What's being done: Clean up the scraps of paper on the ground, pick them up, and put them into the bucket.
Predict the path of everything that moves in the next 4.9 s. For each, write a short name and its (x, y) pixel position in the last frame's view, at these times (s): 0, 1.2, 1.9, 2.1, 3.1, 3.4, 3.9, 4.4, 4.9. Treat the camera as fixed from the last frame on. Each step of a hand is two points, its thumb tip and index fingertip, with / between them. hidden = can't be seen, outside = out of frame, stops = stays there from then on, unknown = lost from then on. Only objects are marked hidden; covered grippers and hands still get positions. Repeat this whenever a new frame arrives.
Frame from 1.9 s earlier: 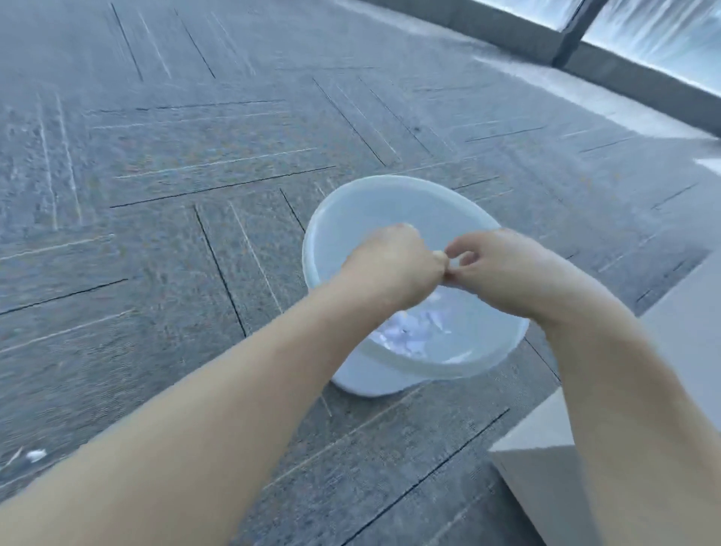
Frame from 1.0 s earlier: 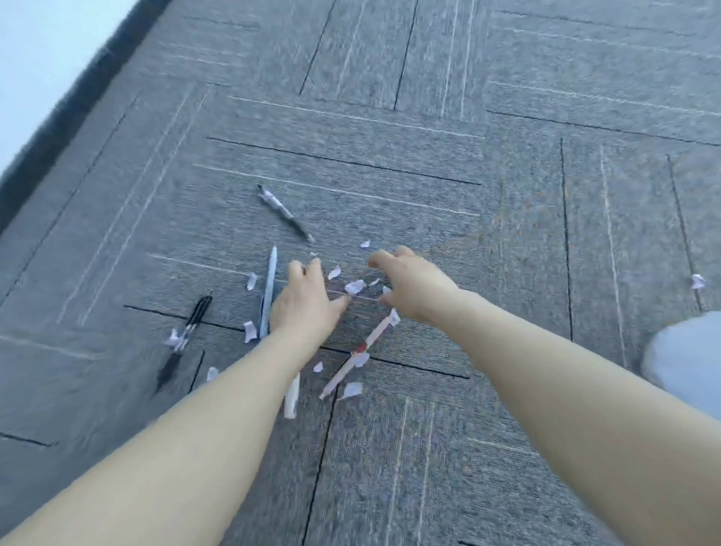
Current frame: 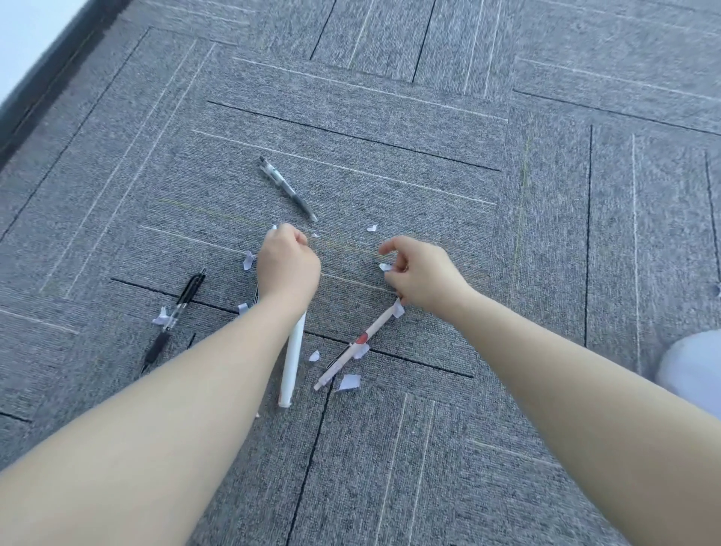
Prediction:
white paper scraps: (358, 351) (358, 351) (358, 351) (358, 351) (400, 299) (346, 372) stops
left hand: (294, 244)/(301, 241) (236, 248)/(239, 253) (239, 264)/(236, 290) (220, 288)/(223, 290) (215, 284)/(216, 292) (246, 284)/(240, 277) (200, 317)/(211, 310) (251, 311)/(243, 306) (191, 365)/(199, 367)
right hand: (396, 270)/(382, 252) (368, 220)/(377, 225) (387, 278)/(388, 294) (405, 318)/(396, 303) (402, 298)/(398, 293) (332, 318)/(334, 325) (314, 349)/(322, 356) (386, 347)/(383, 355) (368, 351)/(373, 366)

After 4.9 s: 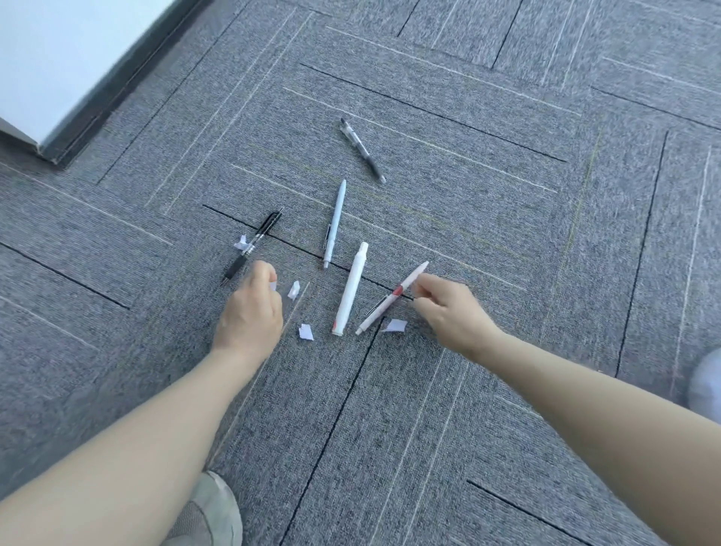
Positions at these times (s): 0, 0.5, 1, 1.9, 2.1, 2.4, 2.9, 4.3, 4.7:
white paper scraps: (305, 331) (382, 335) (400, 306) (283, 287) hidden hidden hidden hidden hidden
left hand: (267, 281)/(272, 286) (314, 322)/(300, 327) (293, 315)/(288, 315) (284, 288)/(267, 277) (270, 287)/(267, 287) (209, 262)/(216, 272) (182, 241)/(195, 252) (592, 240)/(608, 217) (598, 241)/(612, 217)
right hand: (418, 301)/(422, 312) (391, 327)/(397, 312) (408, 306)/(404, 322) (303, 280)/(289, 272) (298, 275)/(299, 277) (301, 234)/(283, 244) (240, 242)/(241, 246) unknown

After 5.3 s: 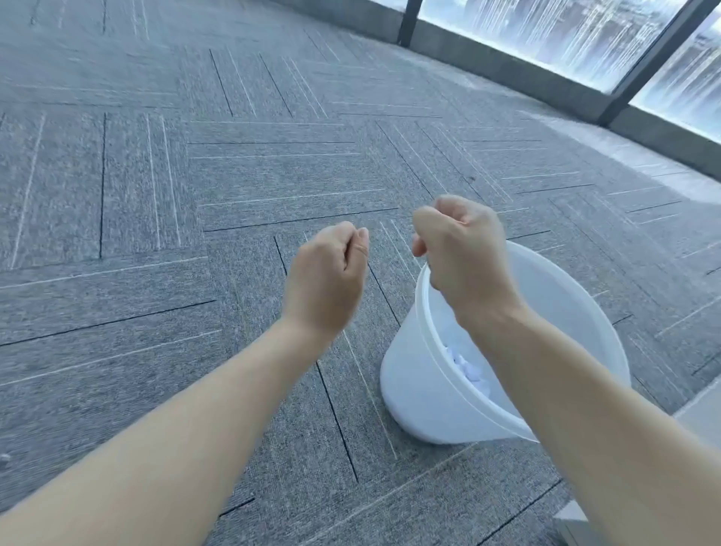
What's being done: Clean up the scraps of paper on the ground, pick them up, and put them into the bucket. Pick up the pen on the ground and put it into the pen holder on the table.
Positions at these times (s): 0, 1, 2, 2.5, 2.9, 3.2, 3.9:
slim pink pen with red band: outside outside outside (56, 518) (52, 470) hidden hidden
left hand: (360, 226)/(352, 265) (133, 376)/(138, 399) outside outside outside outside unknown
right hand: (419, 228)/(427, 246) (142, 397)/(118, 409) outside outside outside outside unknown

